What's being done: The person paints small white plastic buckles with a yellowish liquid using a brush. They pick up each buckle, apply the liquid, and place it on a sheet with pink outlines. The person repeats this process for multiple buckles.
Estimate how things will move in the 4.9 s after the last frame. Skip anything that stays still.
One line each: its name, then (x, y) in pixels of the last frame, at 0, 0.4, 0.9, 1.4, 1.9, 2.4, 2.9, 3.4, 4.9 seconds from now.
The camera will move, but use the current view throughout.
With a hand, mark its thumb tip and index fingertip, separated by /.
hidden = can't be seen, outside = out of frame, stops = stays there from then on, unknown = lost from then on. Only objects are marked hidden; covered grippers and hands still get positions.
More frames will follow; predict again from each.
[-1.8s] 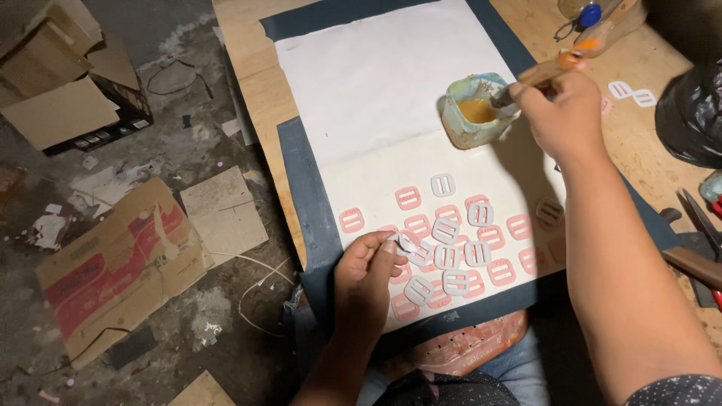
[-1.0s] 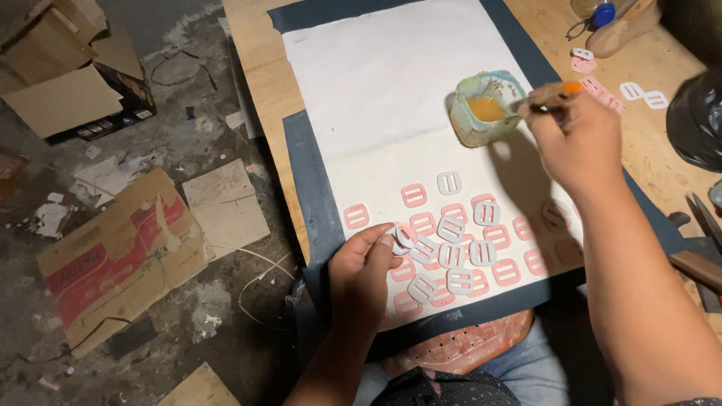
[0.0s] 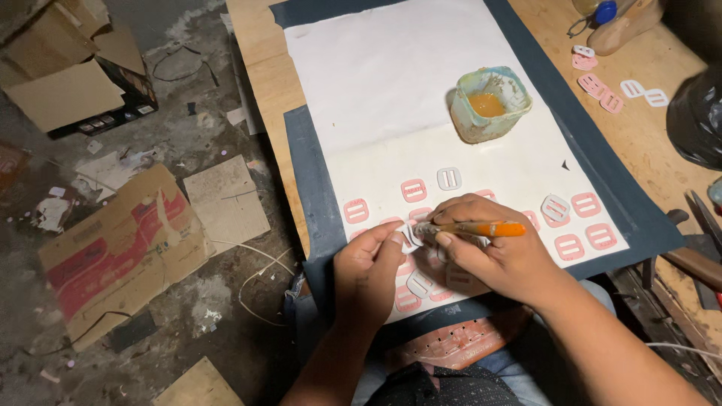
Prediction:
orange-handled brush: (474, 229) (494, 195) (547, 120) stops
pink and white buckle: (408, 235) (398, 224) (399, 231) (407, 239) (419, 239) (427, 244) (401, 240) (391, 189) (386, 198)
left hand: (396, 236)/(403, 224) (382, 228)/(392, 215) (385, 237)/(391, 228) (398, 239)/(400, 237) (406, 243)/(410, 238) (406, 250)/(420, 243) (388, 239)/(386, 222) (353, 222)/(355, 205) (379, 213)/(367, 178)
right hand: (445, 241)/(439, 226) (463, 213)/(461, 200) (535, 125)/(523, 130) (424, 246)/(424, 236) (433, 239)/(426, 234) (438, 240)/(433, 234) (423, 243)/(419, 225) (402, 179)/(410, 178) (407, 174)/(411, 178)

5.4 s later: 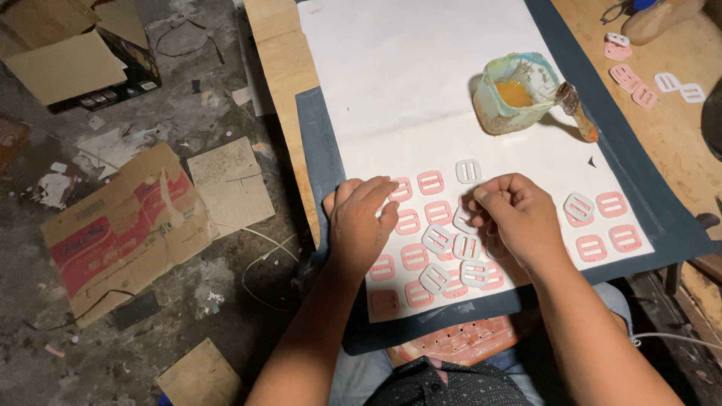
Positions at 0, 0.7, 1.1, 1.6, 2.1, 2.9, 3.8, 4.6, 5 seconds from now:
pink and white buckle: (468, 171) (468, 171) (466, 176) (496, 174) (466, 171) (461, 178) stops
left hand: (393, 206)/(394, 186) (393, 223)/(397, 196) (399, 225)/(396, 190) (396, 230)/(409, 201) stops
right hand: (480, 190)/(480, 193) (489, 227)/(492, 212) (477, 175)/(471, 154) (504, 187)/(493, 176) (473, 171)/(468, 168) (468, 166)/(463, 169) (465, 167)/(464, 164) (489, 191)/(487, 184) (506, 215)/(515, 202)

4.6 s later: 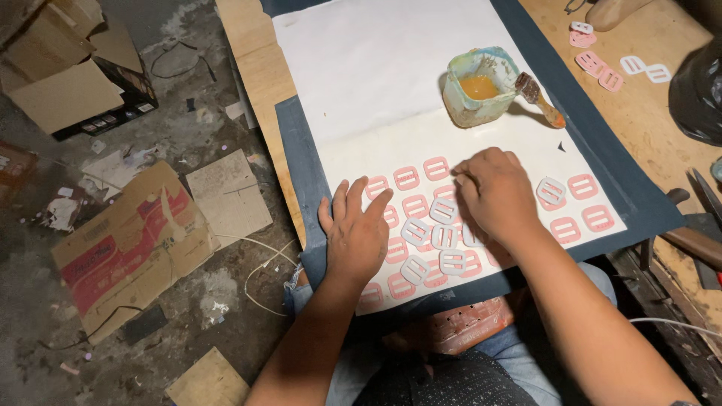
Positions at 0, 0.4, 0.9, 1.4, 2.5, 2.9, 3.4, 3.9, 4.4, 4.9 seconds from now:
pink and white buckle: (465, 192) (479, 194) (492, 160) (489, 153) (466, 158) stops
pink and white buckle: (443, 211) (443, 211) (443, 211) (443, 211) (443, 211) (443, 211) (443, 211) (443, 211) (441, 211) (474, 186)
right hand: (462, 178)/(460, 172) (481, 201)/(489, 188) (503, 178)/(506, 176) (493, 155)/(493, 147) (477, 151)/(478, 152) (477, 152)/(477, 151) (475, 150)/(476, 150) (472, 151)/(476, 148) (449, 204)/(458, 195) (474, 194)/(484, 183)

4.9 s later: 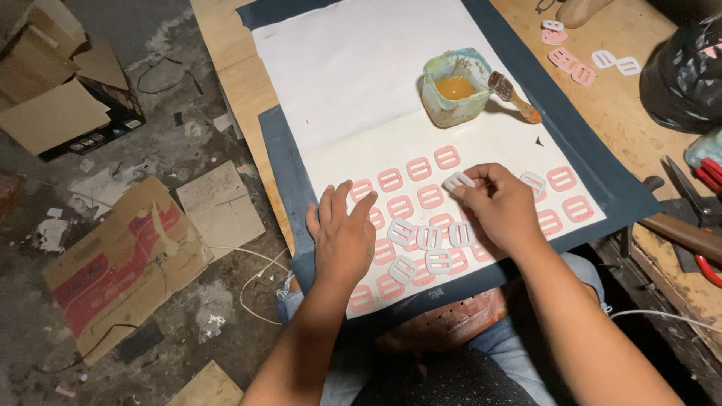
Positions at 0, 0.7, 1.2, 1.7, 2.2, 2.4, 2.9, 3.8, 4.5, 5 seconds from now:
pink and white buckle: (458, 183) (504, 173) (490, 178) stops
pink and white buckle: (461, 233) (461, 233) (461, 233) (461, 233) (461, 233) (461, 233) (461, 233) (502, 157) (474, 147) (475, 146)
right hand: (459, 191)/(468, 179) (514, 169)/(515, 165) (503, 172)/(508, 172) (502, 173)/(509, 173) (502, 172)/(509, 172) (501, 172)/(509, 172) (493, 179)/(486, 173) (511, 177)/(513, 166) (487, 145)/(490, 141) (487, 145)/(491, 143)

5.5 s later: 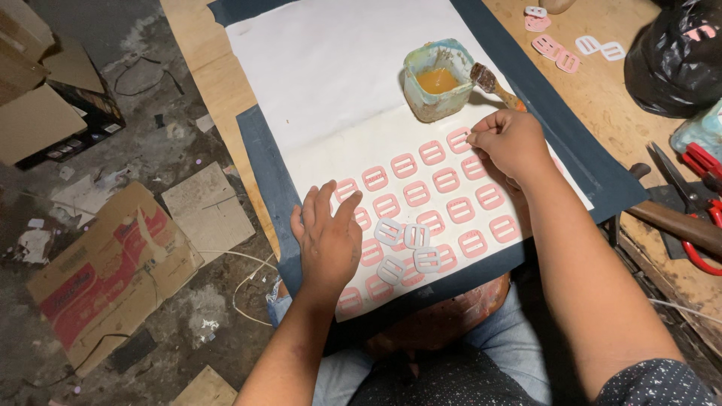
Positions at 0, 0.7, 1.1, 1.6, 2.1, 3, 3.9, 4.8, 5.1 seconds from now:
pink and white buckle: hidden hidden (520, 179) (527, 161) (516, 156) (506, 156) stops
right hand: (473, 139)/(476, 139) (493, 140)/(488, 134) (521, 184)/(531, 168) (540, 166)/(540, 163) (526, 157)/(526, 156) (519, 156)/(520, 156) (516, 158)/(518, 158) (513, 161)/(512, 155) (535, 138)/(534, 125)

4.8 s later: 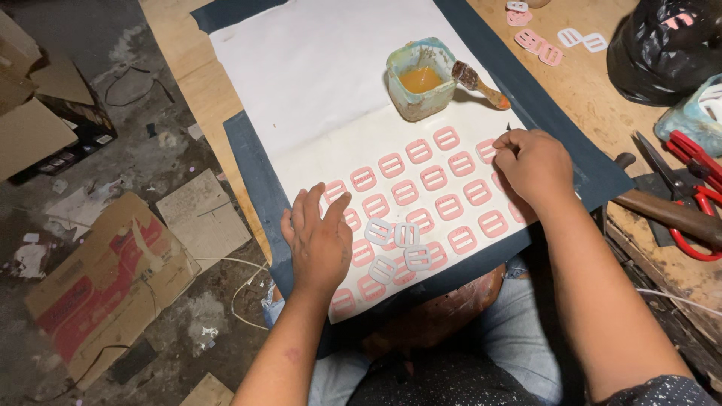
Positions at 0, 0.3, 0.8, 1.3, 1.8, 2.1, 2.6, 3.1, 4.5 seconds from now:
pink and white buckle: (379, 231) (379, 231) (379, 231) (379, 231) (379, 231) (379, 231) (402, 192) (521, 129) (511, 138)
small black scrap: (509, 126) (510, 126) (543, 122) (590, 116) (590, 116) (590, 116) (590, 116) hidden hidden
left hand: (342, 223)/(346, 198) (342, 222)/(346, 197) (343, 221)/(347, 196) (344, 221)/(348, 196) (343, 220)/(348, 195) (343, 221)/(347, 197) (342, 221)/(346, 197) (341, 222)/(346, 199) (370, 211)/(363, 195)
right hand: (502, 153)/(501, 147) (523, 129)/(521, 116) (568, 105)/(568, 102) (442, 229)/(440, 221) (389, 241)/(391, 219) (384, 244)/(392, 220) (415, 194)/(412, 191) (535, 128)/(538, 124) (527, 133)/(544, 124)

